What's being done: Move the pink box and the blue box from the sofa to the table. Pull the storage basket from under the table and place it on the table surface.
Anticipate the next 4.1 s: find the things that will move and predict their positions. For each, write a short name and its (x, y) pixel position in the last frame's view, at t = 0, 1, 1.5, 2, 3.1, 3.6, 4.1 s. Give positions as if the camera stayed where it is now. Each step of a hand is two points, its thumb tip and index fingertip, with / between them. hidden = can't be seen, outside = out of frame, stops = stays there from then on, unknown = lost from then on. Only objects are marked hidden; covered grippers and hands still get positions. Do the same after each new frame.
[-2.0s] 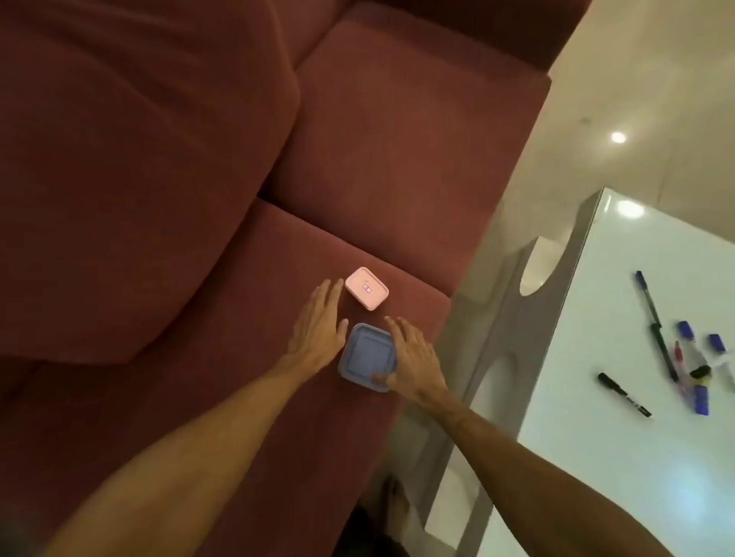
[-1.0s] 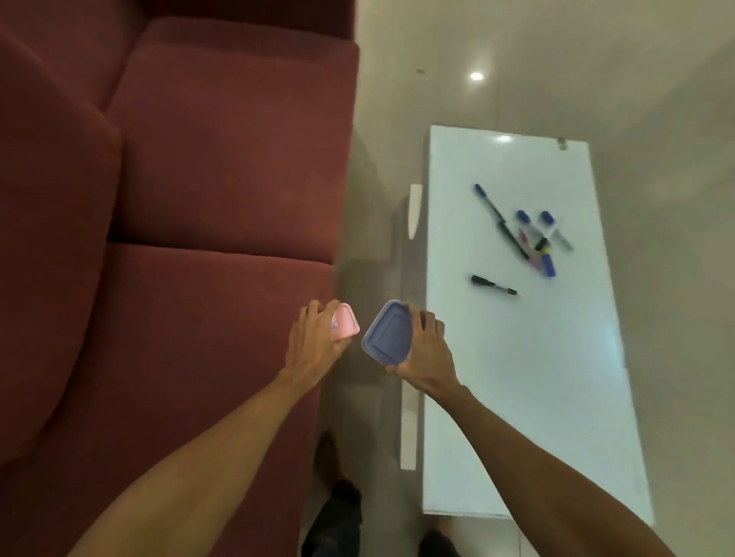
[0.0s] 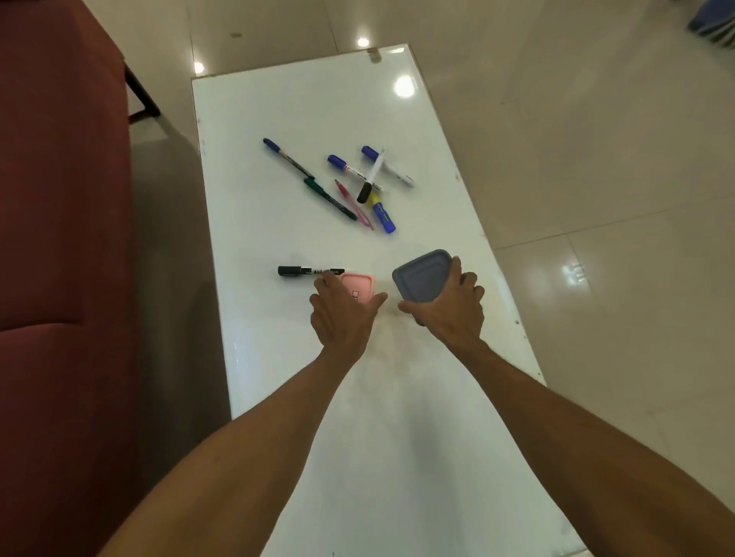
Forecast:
gray perforated storage basket: hidden hidden hidden hidden (514, 378) (514, 378) (461, 380)
left hand: (386, 294)/(330, 277) (502, 553)/(424, 451) (699, 475)/(578, 416) outside outside (539, 406)/(528, 428) (486, 442)/(471, 447)
right hand: (397, 307)/(456, 261) (614, 542)/(641, 419) outside outside outside (502, 326)/(478, 316) (430, 328)/(421, 323)

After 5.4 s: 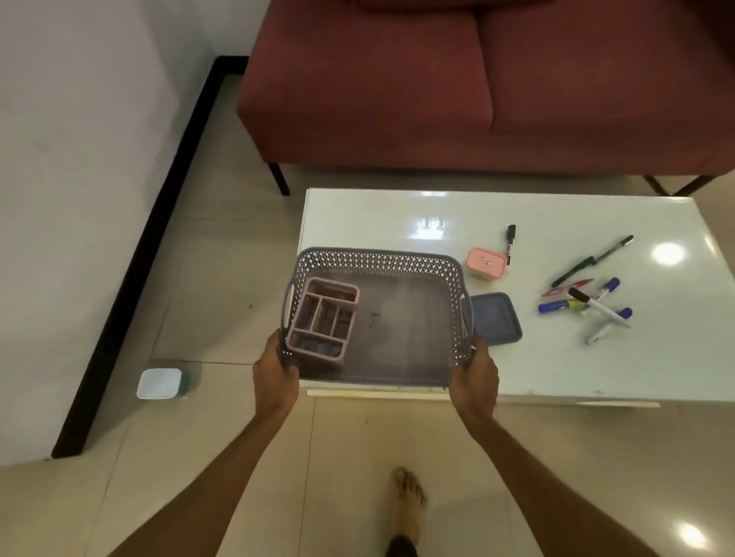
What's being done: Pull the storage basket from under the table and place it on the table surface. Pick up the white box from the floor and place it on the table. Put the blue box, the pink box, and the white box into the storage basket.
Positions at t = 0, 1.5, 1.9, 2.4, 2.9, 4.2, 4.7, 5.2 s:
gray perforated storage basket: (377, 318) (375, 265) stops
brown compartment pen holder: (324, 320) (331, 270) stops
white-lidded teal box: (161, 384) (161, 384) (161, 384) (157, 386) (149, 369) (556, 352) (555, 339) (563, 339)
left hand: (292, 358)/(291, 333) (148, 361)/(143, 335) (65, 417)/(57, 396) (115, 409)/(107, 395) (104, 399)/(99, 379) (489, 338)/(501, 304) (490, 333)/(499, 304) (493, 322)/(488, 292)
right hand: (462, 359)/(465, 344) (247, 331)/(244, 302) (126, 393)/(133, 365) (154, 408)/(149, 369) (140, 395)/(143, 349) (535, 388)/(594, 346) (542, 365)/(587, 331) (540, 333)/(561, 299)

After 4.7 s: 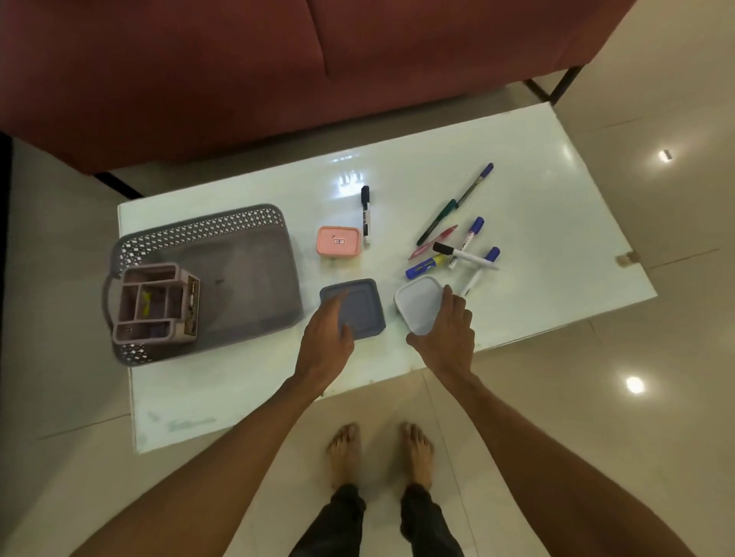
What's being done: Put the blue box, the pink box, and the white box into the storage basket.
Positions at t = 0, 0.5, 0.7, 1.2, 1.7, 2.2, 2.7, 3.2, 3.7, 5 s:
small pink box: (338, 241) (338, 241) (338, 241) (338, 241) (338, 241) (338, 241) (338, 241) (338, 241) (303, 219) (158, 251)
blue-lidded square box: (353, 309) (353, 309) (353, 309) (337, 303) (238, 243) (250, 251) (257, 246) stops
left hand: (341, 329)/(345, 292) (332, 321)/(321, 288) (317, 320)/(307, 289) (275, 308)/(264, 277) (185, 254)/(176, 218) (186, 251)/(178, 218) (198, 255)/(190, 223) (244, 272)/(241, 239) (199, 255)/(190, 219) (102, 268)/(88, 240)
right hand: (409, 342)/(446, 292) (386, 317)/(399, 274) (356, 338)/(353, 275) (340, 345)/(327, 275) (236, 286)/(230, 209) (254, 281)/(239, 226) (249, 256)/(252, 213) (343, 273)/(333, 229) (311, 241)/(302, 196) (168, 262)/(171, 237)

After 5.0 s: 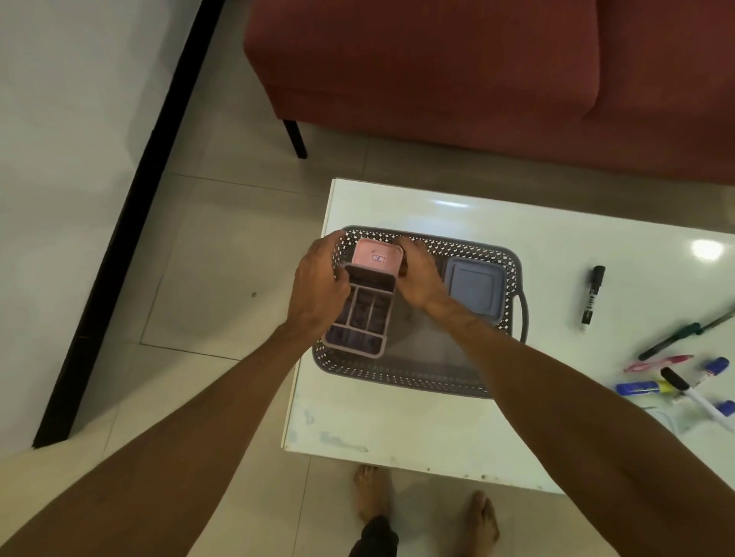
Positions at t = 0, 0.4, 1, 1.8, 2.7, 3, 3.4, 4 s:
white-lidded teal box: (655, 425) (655, 425) (655, 425) (655, 425) (655, 425) (639, 441) (640, 391) (458, 348)
left hand: (344, 266)/(342, 231) (347, 273)/(342, 237) (346, 291)/(339, 255) (335, 278)/(330, 243) (579, 399)/(593, 363) (599, 430)/(612, 397) (583, 401)/(597, 362) (403, 358)/(411, 318)
right hand: (387, 274)/(395, 246) (404, 291)/(407, 275) (376, 325)/(387, 294) (404, 272)/(407, 251) (637, 441)/(672, 403) (609, 475)/(675, 424) (636, 444)/(691, 377) (470, 394)/(467, 321)

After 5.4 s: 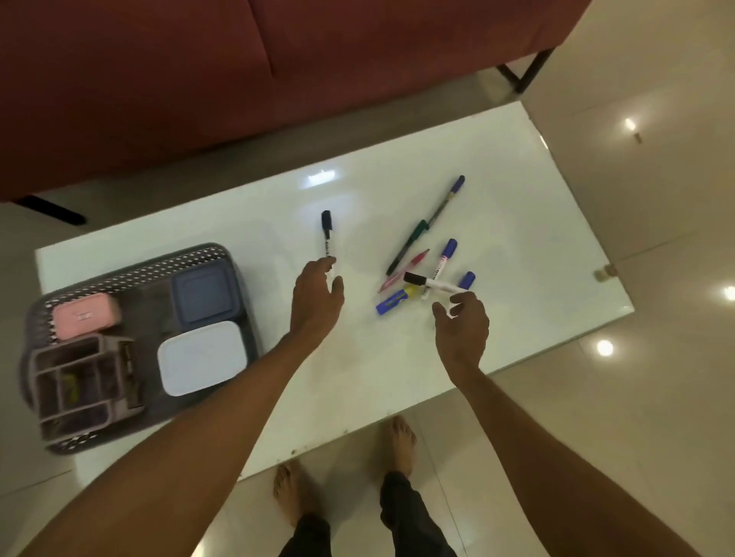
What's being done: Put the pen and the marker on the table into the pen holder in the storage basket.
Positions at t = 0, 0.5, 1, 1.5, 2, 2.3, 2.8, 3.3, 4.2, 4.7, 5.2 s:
black-capped marker: (327, 238) (328, 235) (331, 231) (114, 370) outside (9, 458) (32, 446) (40, 438) stops
black-capped white marker: (434, 284) (425, 278) (410, 259) (212, 316) (41, 424) (80, 420) (92, 415) stops
blue-capped white marker: (441, 265) (441, 265) (441, 265) (441, 265) (441, 265) (441, 265) (441, 265) (441, 265) (441, 265) (448, 257) (364, 257)
blue-capped white marker: (458, 292) (458, 292) (458, 292) (458, 292) (458, 292) (458, 292) (458, 292) (458, 292) (458, 292) (459, 296) (424, 276)
left hand: (336, 280)/(334, 261) (340, 249)/(322, 240) (332, 247)/(328, 242) (138, 386)/(122, 376) outside (17, 451)/outside (37, 442)/(19, 434) (23, 440)/outside (414, 291)/(406, 272) (449, 267)/(442, 251) (370, 265)/(361, 253)
right hand: (438, 306)/(450, 303) (442, 296)/(439, 278) (429, 279)/(424, 264) (224, 339)/(212, 319) (30, 442)/(30, 409) (71, 433)/(72, 415) (84, 431)/(85, 413) (52, 433)/(86, 390) (461, 293)/(475, 290) (454, 289)/(468, 291) (422, 276)/(428, 274)

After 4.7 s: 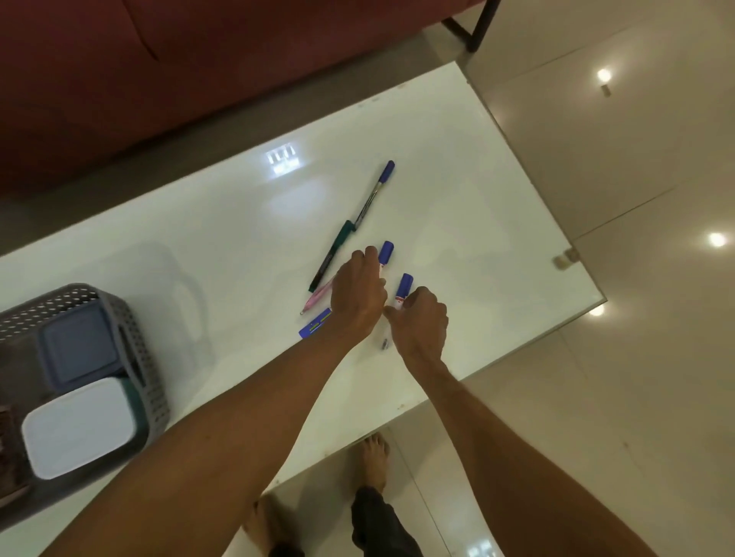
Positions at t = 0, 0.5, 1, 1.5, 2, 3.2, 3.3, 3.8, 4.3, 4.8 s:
blue-capped white marker: (380, 263) (249, 289) outside outside outside outside stops
blue-capped white marker: (397, 308) (326, 304) outside outside outside outside stops
dark green pen: (332, 255) (332, 255) (332, 255) (332, 255) (332, 255) (332, 255) (332, 255) (332, 255) (337, 242) (271, 257)
slim blue-capped pen: (374, 193) (374, 193) (374, 193) (374, 193) (374, 193) (374, 193) (374, 193) (374, 193) (373, 194) (340, 196)
left hand: (382, 275)/(373, 257) (252, 301)/(239, 287) outside outside outside (40, 398)/(13, 372) (114, 369)/(94, 342) (308, 281)/(304, 263) (337, 253)/(325, 240) (272, 270)/(269, 259)
right hand: (390, 300)/(408, 300) (322, 305)/(331, 302) outside outside outside (77, 373)/(86, 336) (150, 348)/(157, 315) (380, 261)/(387, 244) (363, 197)/(383, 201) (333, 216)/(339, 209)

